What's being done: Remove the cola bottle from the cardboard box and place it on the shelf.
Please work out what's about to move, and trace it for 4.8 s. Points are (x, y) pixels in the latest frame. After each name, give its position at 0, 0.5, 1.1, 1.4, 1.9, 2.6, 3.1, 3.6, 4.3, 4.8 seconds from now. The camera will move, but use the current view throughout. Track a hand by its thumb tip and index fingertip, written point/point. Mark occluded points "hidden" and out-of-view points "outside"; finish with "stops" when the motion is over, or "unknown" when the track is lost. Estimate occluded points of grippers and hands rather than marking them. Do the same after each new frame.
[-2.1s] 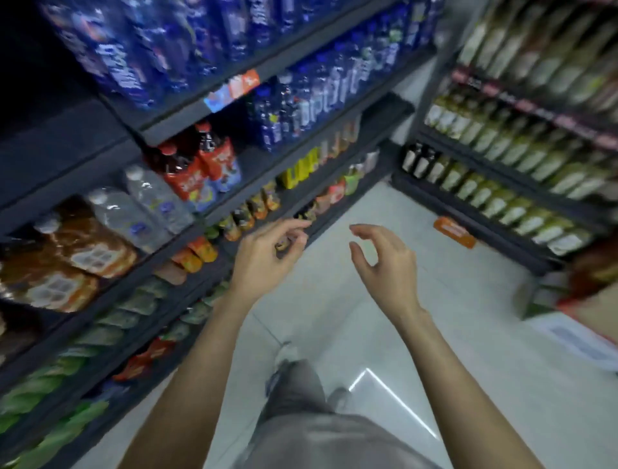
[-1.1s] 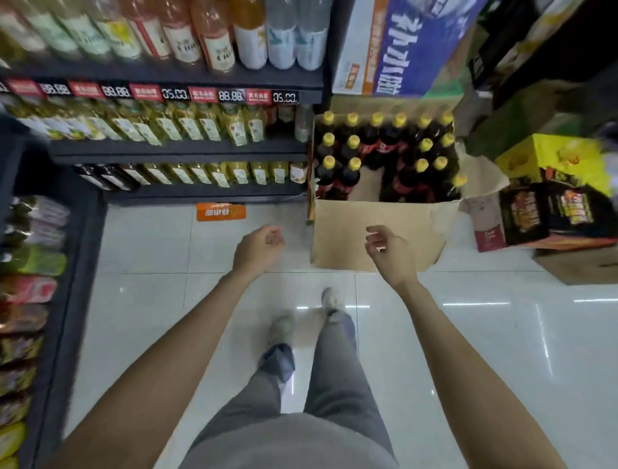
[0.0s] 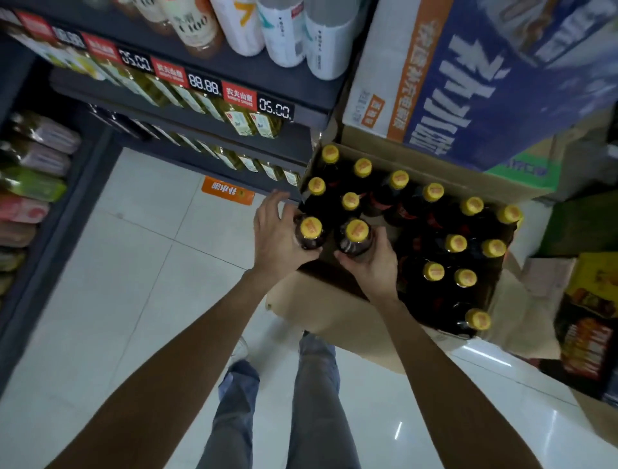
yellow-capped cola bottle: (311, 235) outside hidden hidden hidden hidden hidden hidden hidden hidden
yellow-capped cola bottle: (355, 240) (87, 328) outside hidden hidden hidden hidden hidden hidden hidden
left hand: (320, 249)/(296, 215) outside unknown
right hand: (335, 255)/(363, 233) (128, 337)/(139, 271) outside unknown

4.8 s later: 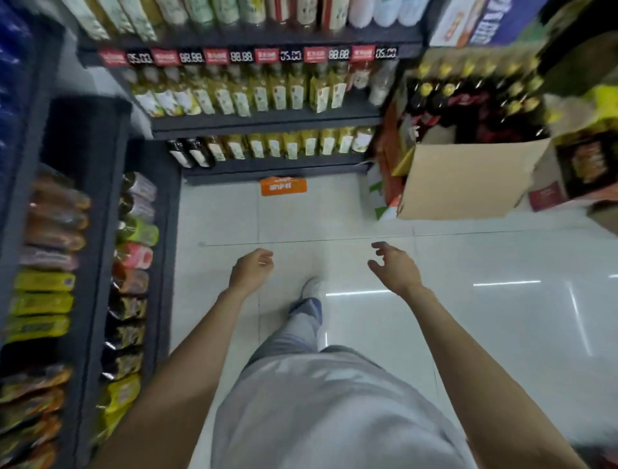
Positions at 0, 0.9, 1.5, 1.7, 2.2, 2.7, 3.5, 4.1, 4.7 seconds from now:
yellow-capped cola bottle: (418, 103) (449, 75) (466, 73) (492, 54) (509, 272) outside hidden hidden hidden
yellow-capped cola bottle: (438, 103) (449, 95) (469, 85) (507, 63) (451, 201) outside hidden hidden hidden
left hand: (270, 265)/(272, 258) (422, 116)/(407, 100) (443, 112)/(427, 96) (469, 103)/(442, 87) (449, 258)/(402, 269) outside unknown
right hand: (369, 259)/(374, 243) (436, 126)/(440, 100) (448, 116)/(457, 98) (479, 101)/(490, 76) (439, 229)/(431, 194) outside unknown

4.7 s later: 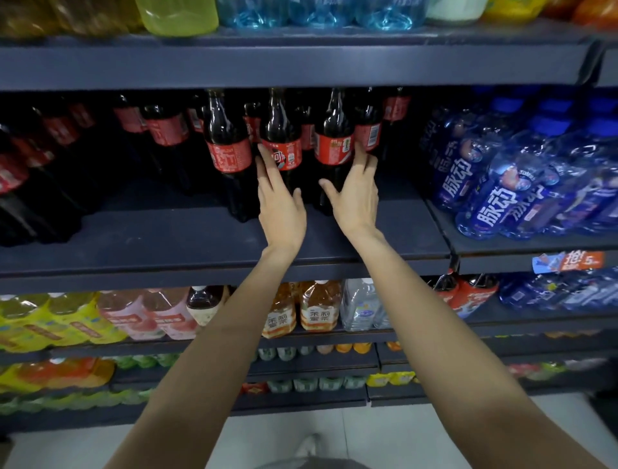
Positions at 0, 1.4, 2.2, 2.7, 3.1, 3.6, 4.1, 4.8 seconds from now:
left hand: (299, 188)/(260, 146) outside unknown

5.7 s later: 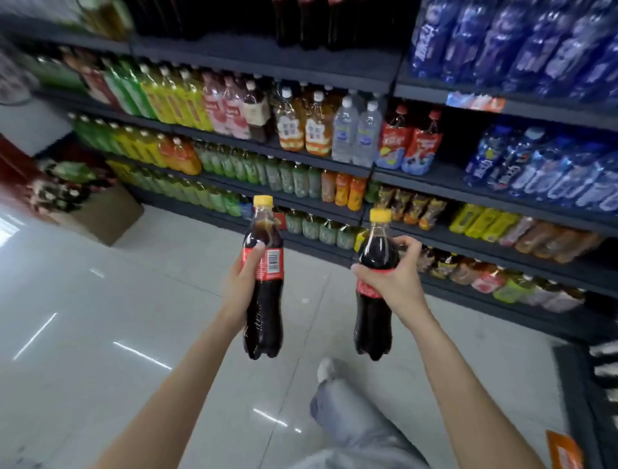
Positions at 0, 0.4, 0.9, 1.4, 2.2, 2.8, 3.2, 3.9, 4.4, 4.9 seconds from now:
yellow-capped cola bottle: (263, 276) (229, 70) outside outside outside stops
yellow-capped cola bottle: (375, 283) (333, 64) outside (385, 0) outside stops
left hand: (268, 244)/(275, 253) (243, 71)/(229, 60) outside outside (364, 16)/outside (352, 29)/(355, 18) (401, 164)/(403, 164) outside outside outside
right hand: (356, 269)/(390, 245) (316, 57)/(350, 47) outside (366, 18)/outside (387, 6)/outside (386, 17)/(396, 4) (417, 214)/(427, 210) outside outside outside

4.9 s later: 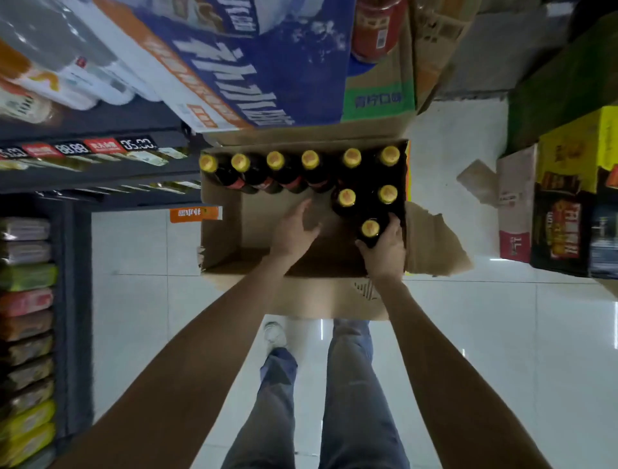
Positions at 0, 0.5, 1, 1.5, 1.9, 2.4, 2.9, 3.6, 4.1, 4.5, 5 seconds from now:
yellow-capped cola bottle: (344, 201) (342, 208) (226, 270) outside outside outside outside outside outside outside hidden
yellow-capped cola bottle: (369, 233) (370, 235) (317, 242) outside outside outside outside outside outside outside hidden
left hand: (320, 225)/(310, 200) (354, 221)/(339, 193) (262, 279)/(232, 258) outside outside outside outside outside outside outside outside
right hand: (358, 242)/(389, 215) (363, 241)/(385, 220) (294, 263)/(318, 210) outside outside outside outside outside outside outside outside

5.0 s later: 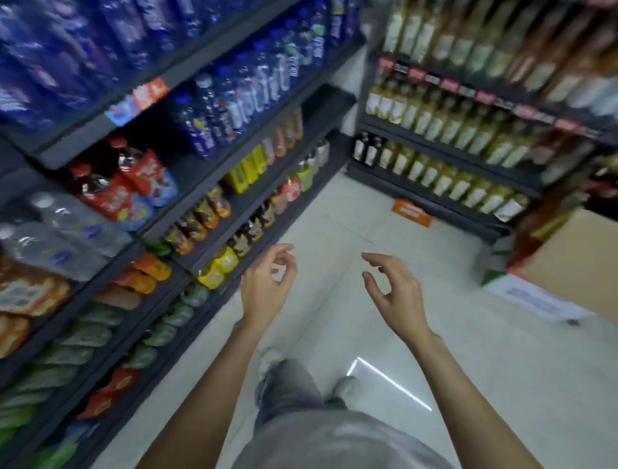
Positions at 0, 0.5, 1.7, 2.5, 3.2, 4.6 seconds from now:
left hand: (288, 257)/(290, 249) (481, 282)/(477, 273) outside outside outside outside
right hand: (366, 272)/(364, 257) (569, 332)/(576, 319) outside outside outside outside

